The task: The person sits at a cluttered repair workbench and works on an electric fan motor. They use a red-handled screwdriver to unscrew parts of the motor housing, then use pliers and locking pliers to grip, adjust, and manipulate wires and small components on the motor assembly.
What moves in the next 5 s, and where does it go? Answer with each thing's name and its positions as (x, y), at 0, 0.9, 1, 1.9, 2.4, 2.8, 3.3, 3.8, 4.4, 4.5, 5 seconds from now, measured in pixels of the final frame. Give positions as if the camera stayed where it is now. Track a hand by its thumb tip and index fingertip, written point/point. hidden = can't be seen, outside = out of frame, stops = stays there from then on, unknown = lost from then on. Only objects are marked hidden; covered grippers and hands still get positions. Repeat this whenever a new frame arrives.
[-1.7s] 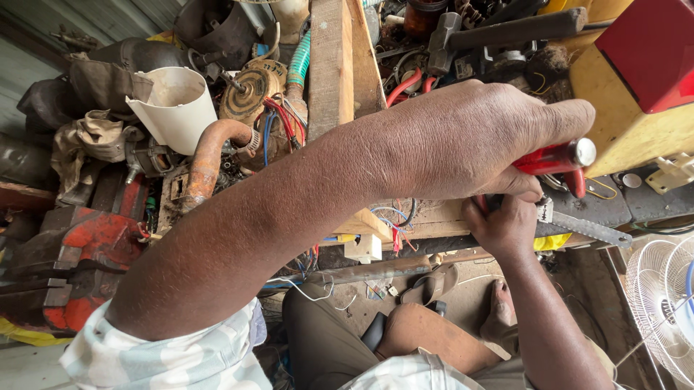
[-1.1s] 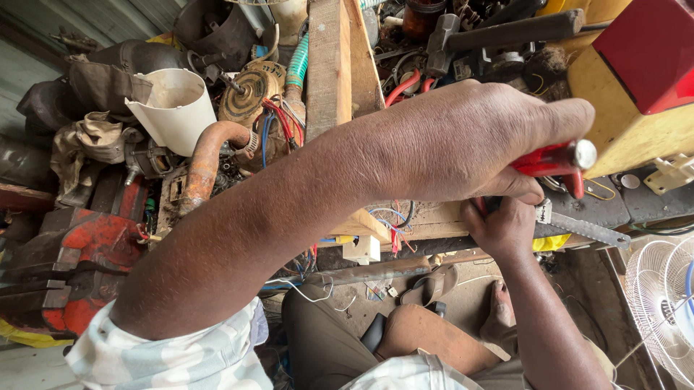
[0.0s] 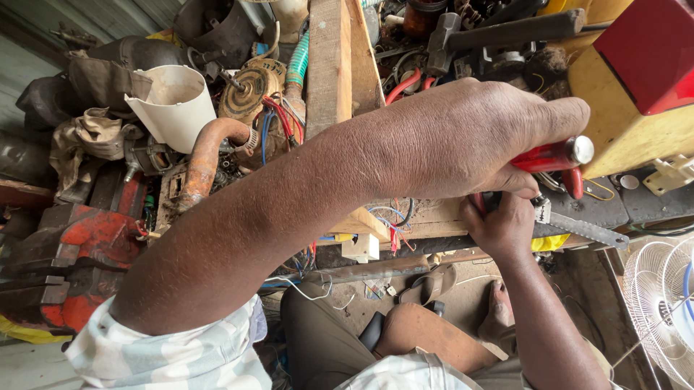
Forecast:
red-handled screwdriver: (542, 158) (537, 174) (533, 187) (529, 192) (527, 184) (487, 162) (545, 119) (530, 130) (526, 129) (525, 131) (517, 166)
pliers with red and black handles: (487, 200) (486, 208) (497, 212) (640, 250) (613, 237) (587, 217) (525, 293) (514, 291) (515, 291) (515, 290) (544, 293)
left hand: (535, 200)/(566, 132) (526, 206)/(552, 153) (517, 217)/(551, 171) (514, 227)/(554, 179) (510, 219)/(541, 169) (505, 183)/(518, 143) (562, 171)/(595, 88) (538, 174)/(559, 111) (531, 169)/(550, 104) (531, 170)/(553, 105) (500, 212)/(539, 151)
right hand: (458, 196)/(489, 165) (455, 196)/(477, 171) (452, 202)/(463, 185) (605, 274)/outside (601, 268)/(652, 214) (610, 265)/(676, 206) (520, 338)/(533, 276) (508, 330)/(525, 278) (514, 330)/(535, 280) (516, 330)/(538, 279) (533, 331)/(564, 273)

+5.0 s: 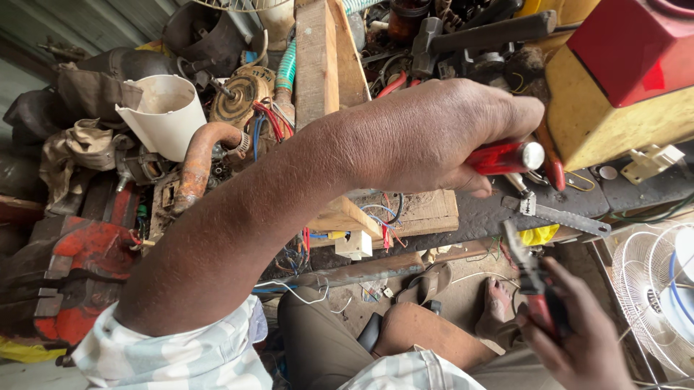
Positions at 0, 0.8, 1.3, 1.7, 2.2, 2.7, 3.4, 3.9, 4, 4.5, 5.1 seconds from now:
red-handled screwdriver: (497, 158) (509, 119) (507, 127) (502, 134) (506, 133) (507, 134) (503, 141) (492, 162) (493, 167) (471, 165) (487, 148)
pliers with red and black handles: (534, 284) (612, 259) (606, 254) (600, 251) (595, 249) (597, 248) (595, 249) (607, 252) (614, 250) (621, 248) outside
left hand: (484, 202)/(516, 142) (512, 158)/(531, 91) (504, 173)/(531, 107) (498, 178)/(517, 120) (500, 182)/(523, 122) (501, 180)/(527, 116) (500, 185)/(526, 120) (479, 202)/(523, 157) (480, 205)/(519, 162) (474, 203)/(493, 151) (474, 193)/(484, 148)
right hand: (525, 321)/(552, 263) (589, 279)/(651, 224) (584, 281)/(647, 228) (578, 279)/(648, 227) (575, 280)/(653, 224) (577, 279)/(655, 223) (579, 282)/(649, 225) (584, 277)/(647, 222) (590, 278)/(655, 221) (595, 277)/(672, 217) (595, 239)/(649, 160)

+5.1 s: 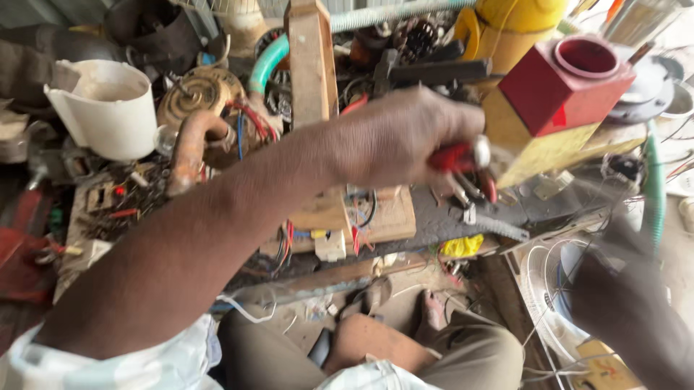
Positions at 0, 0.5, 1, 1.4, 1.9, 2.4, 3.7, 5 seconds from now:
red-handled screwdriver: (453, 158) (445, 109) (442, 132) (460, 144) (423, 138) (430, 149) hidden (396, 113)
pliers with red and black handles: (607, 225) (499, 253) (445, 206) (433, 188) (418, 168) (416, 168) (438, 168) (424, 181)
left hand: (442, 197)/(452, 158) (468, 145)/(453, 101) (462, 160)/(460, 108) (470, 156)/(470, 108) (450, 157)/(449, 117) (457, 160)/(468, 131) (410, 116)/(402, 116) (411, 181)/(418, 140)
right hand: (532, 234)/(574, 168) (491, 293)/(515, 239) (436, 229)/(456, 192) (414, 203)/(422, 184) (416, 197)/(417, 174) (413, 189)/(416, 168) (415, 189)/(429, 177) (425, 192)/(430, 188)

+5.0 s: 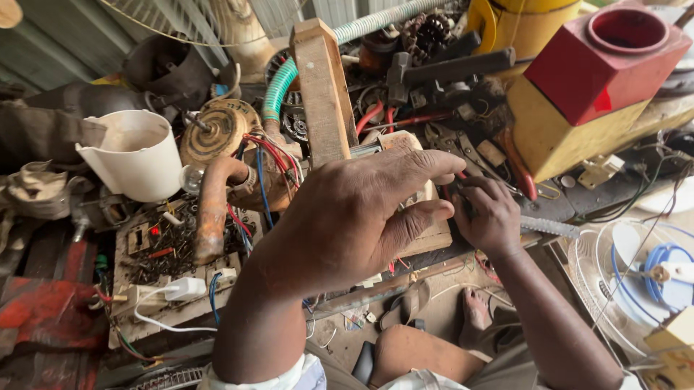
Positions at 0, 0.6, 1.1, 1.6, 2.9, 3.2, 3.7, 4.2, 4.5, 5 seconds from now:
silver locking pliers: (467, 154) (467, 154) (467, 154) (466, 148) (463, 243) (496, 233) (448, 277) (432, 268) (430, 259) (439, 260)
left hand: (450, 212)/(452, 166) (442, 201)/(447, 156) (434, 184)/(433, 148) (430, 223)/(431, 170) (429, 253)/(464, 253) (454, 266)/(488, 262) (426, 284)/(452, 277) (409, 278)/(445, 271) (409, 273)/(453, 264) (421, 274)/(457, 276)
right hand: (457, 197)/(462, 192) (457, 197)/(463, 189) (498, 197)/(483, 176) (493, 198)/(501, 170) (475, 365)/(445, 331) (549, 370)/(445, 325) (460, 378)/(429, 353) (455, 370)/(433, 363) (461, 360)/(439, 354) (479, 336)/(449, 338)

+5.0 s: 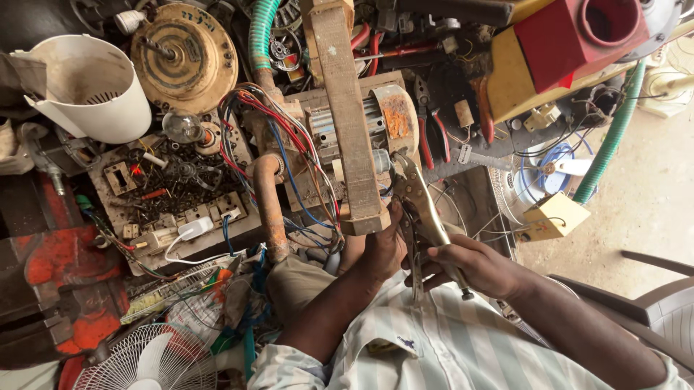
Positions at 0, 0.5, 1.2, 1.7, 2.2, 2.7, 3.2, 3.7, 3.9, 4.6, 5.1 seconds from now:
silver locking pliers: (419, 210) (417, 205) (417, 205) (417, 202) (416, 202) (472, 203) (513, 196) (519, 215) (517, 211) (515, 194) (559, 196)
left hand: (395, 203)/(421, 202) (397, 206)/(417, 204) (398, 205)/(420, 203) (397, 204)/(416, 198) (398, 206)/(412, 198) (461, 211)/(479, 204) (477, 202)/(494, 199) (474, 222)/(491, 211) (475, 221)/(490, 214) (486, 215)/(472, 163) (488, 215)/(505, 188)
right hand: (434, 250)/(412, 248) (436, 250)/(416, 257) (434, 248)/(425, 260) (427, 248)/(423, 263) (421, 263)/(420, 268) (486, 269)/(466, 263) (515, 271)/(455, 244) (502, 291)/(455, 262) (502, 289)/(455, 261) (460, 255)/(465, 201) (505, 209)/(529, 208)

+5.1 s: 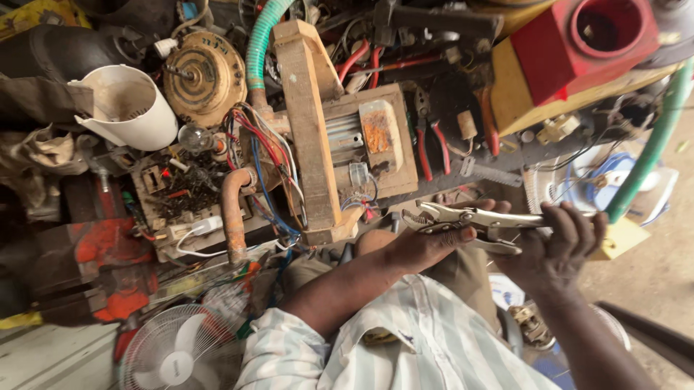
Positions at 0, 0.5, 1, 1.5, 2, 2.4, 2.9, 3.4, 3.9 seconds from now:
silver locking pliers: (477, 224) (463, 243) (465, 242) (461, 229) (478, 221) (475, 230) (473, 228) (472, 229) (504, 223)
left hand: (471, 233)/(492, 206) (456, 260)/(481, 235) (455, 258)/(480, 234) (466, 253)/(482, 206) (463, 214)/(471, 205) (454, 217)/(466, 202) (452, 217)/(463, 203) (448, 215)/(462, 207) (445, 230)/(475, 211)
right hand: (502, 227)/(525, 228) (504, 244)/(524, 247) (500, 243)/(521, 246) (475, 245)/(506, 223) (499, 273)/(476, 267) (491, 278)/(481, 279) (489, 275)/(482, 276) (482, 275)/(479, 264) (509, 232)/(547, 212)

